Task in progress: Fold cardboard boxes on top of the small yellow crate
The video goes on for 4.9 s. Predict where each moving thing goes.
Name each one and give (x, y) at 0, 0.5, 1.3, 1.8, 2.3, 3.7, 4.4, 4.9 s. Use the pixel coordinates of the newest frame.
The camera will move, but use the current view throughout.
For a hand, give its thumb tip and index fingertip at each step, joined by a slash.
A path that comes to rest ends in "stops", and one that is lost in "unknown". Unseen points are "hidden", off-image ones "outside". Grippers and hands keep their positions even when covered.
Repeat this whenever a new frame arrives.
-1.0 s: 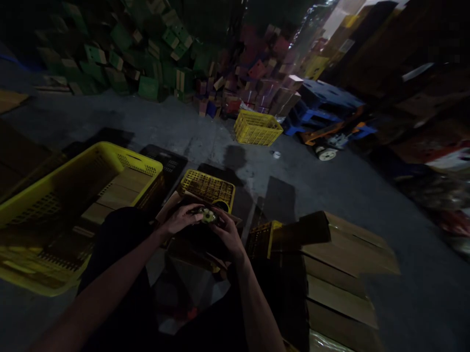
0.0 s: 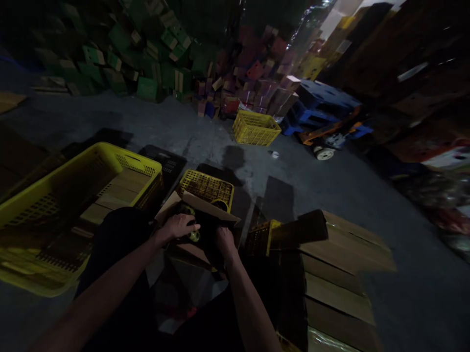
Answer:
green spotted item in clear wrap: hidden hidden (207, 217) (211, 215) (211, 218) (207, 217) (195, 219) (191, 224)
left hand: (198, 226)/(195, 223) (202, 228)/(192, 233) (205, 225)/(208, 214) (205, 225)/(210, 212) (204, 219)/(208, 215) (201, 222)/(200, 195) (195, 212)/(195, 205) (187, 218)/(194, 215)
right hand: (219, 232)/(214, 230) (222, 226)/(215, 225) (215, 219)/(215, 218) (225, 215)/(224, 215) (220, 215)/(221, 215) (215, 218)/(215, 212) unknown

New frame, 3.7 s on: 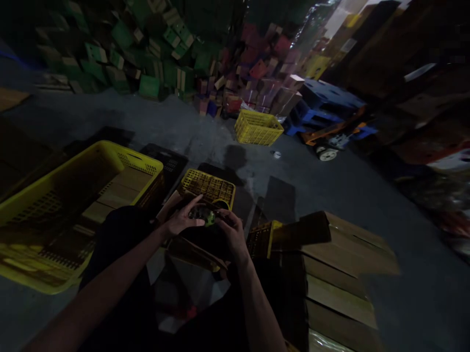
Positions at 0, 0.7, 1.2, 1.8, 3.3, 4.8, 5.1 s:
green spotted item in clear wrap: (209, 217) (196, 219) (192, 224) hidden hidden hidden hidden
green spotted item in clear wrap: hidden hidden hidden (214, 223) (213, 222) (212, 216) (207, 210)
left hand: (202, 222)/(202, 195) (196, 212)/(196, 205) (188, 217)/(195, 215) (207, 224)/(212, 213) (210, 225)/(214, 216) (204, 219)/(205, 208) (201, 212)/(200, 201)

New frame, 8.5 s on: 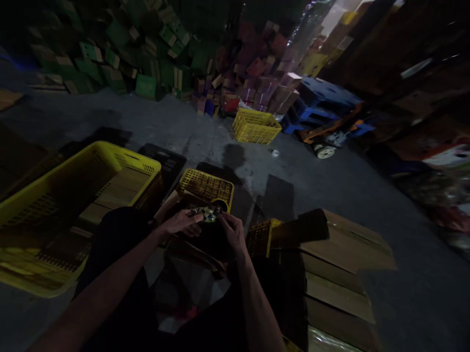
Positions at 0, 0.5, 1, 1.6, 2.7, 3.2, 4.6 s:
green spotted item in clear wrap: (207, 214) (207, 213) (205, 215) (207, 218) (206, 222) (192, 227) hidden
left hand: (203, 215)/(202, 219) (202, 215)/(203, 208) (198, 207)/(198, 211) (201, 211)/(204, 209) (201, 220)/(203, 215) (199, 219)/(201, 213) (205, 229)/(211, 217)
right hand: (219, 213)/(215, 217) (220, 212)/(216, 210) (216, 215)/(212, 209) (218, 212)/(212, 214) (214, 219)/(212, 214) (210, 239)/(205, 239) (220, 215)/(216, 215)

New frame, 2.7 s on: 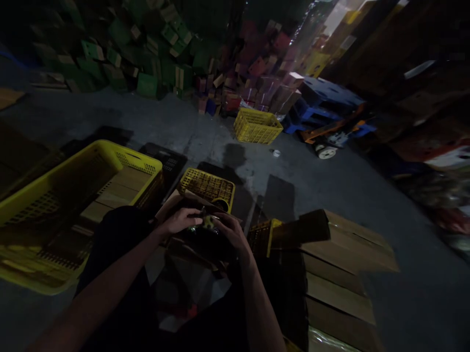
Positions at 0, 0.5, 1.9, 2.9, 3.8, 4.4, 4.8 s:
green spotted item in clear wrap: (207, 222) (194, 227) hidden hidden hidden hidden hidden
green spotted item in clear wrap: hidden hidden (210, 225) (208, 214) stops
left hand: (203, 220)/(204, 215) (201, 219)/(202, 212) (207, 228)/(212, 217) (204, 215)/(203, 209) (203, 229)/(208, 200) (204, 218)/(203, 208) (204, 215)/(203, 210)
right hand: (216, 219)/(214, 214) (211, 239)/(206, 239) (222, 215)/(217, 215) (221, 216)/(218, 210) (219, 216)/(215, 212) (227, 211)/(212, 210) (220, 216)/(213, 215)

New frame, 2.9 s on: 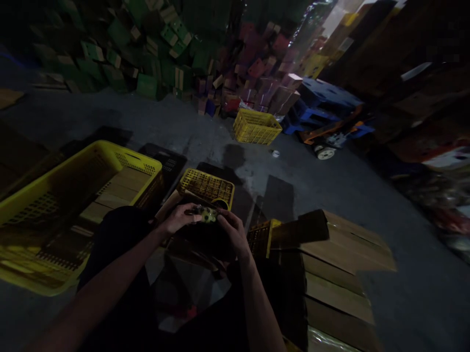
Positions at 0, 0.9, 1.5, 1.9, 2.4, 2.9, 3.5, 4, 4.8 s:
left hand: (203, 215)/(203, 209) (203, 229)/(208, 200) (203, 218)/(203, 208) (204, 215)/(202, 211) (203, 221)/(204, 207) (203, 220)/(204, 200) (203, 224)/(206, 212) (200, 214)/(202, 207) (194, 224)/(200, 217)
right hand: (220, 216)/(217, 210) (218, 216)/(214, 212) (226, 211)/(211, 210) (219, 216)/(212, 215) (221, 216)/(217, 209) (215, 222)/(216, 213) (211, 225)/(208, 213) (215, 237)/(208, 240) (222, 233)/(218, 236)

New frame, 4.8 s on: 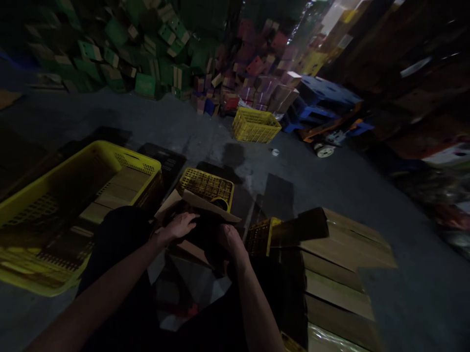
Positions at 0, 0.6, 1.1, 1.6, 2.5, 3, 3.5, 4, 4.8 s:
left hand: (193, 224)/(200, 216) (184, 219)/(188, 210) (175, 223)/(185, 212) (187, 226)/(195, 213) (183, 229)/(193, 228) (189, 225)/(196, 226) (195, 220)/(200, 217) unknown
right hand: (222, 231)/(218, 234) (200, 236)/(199, 232) unknown

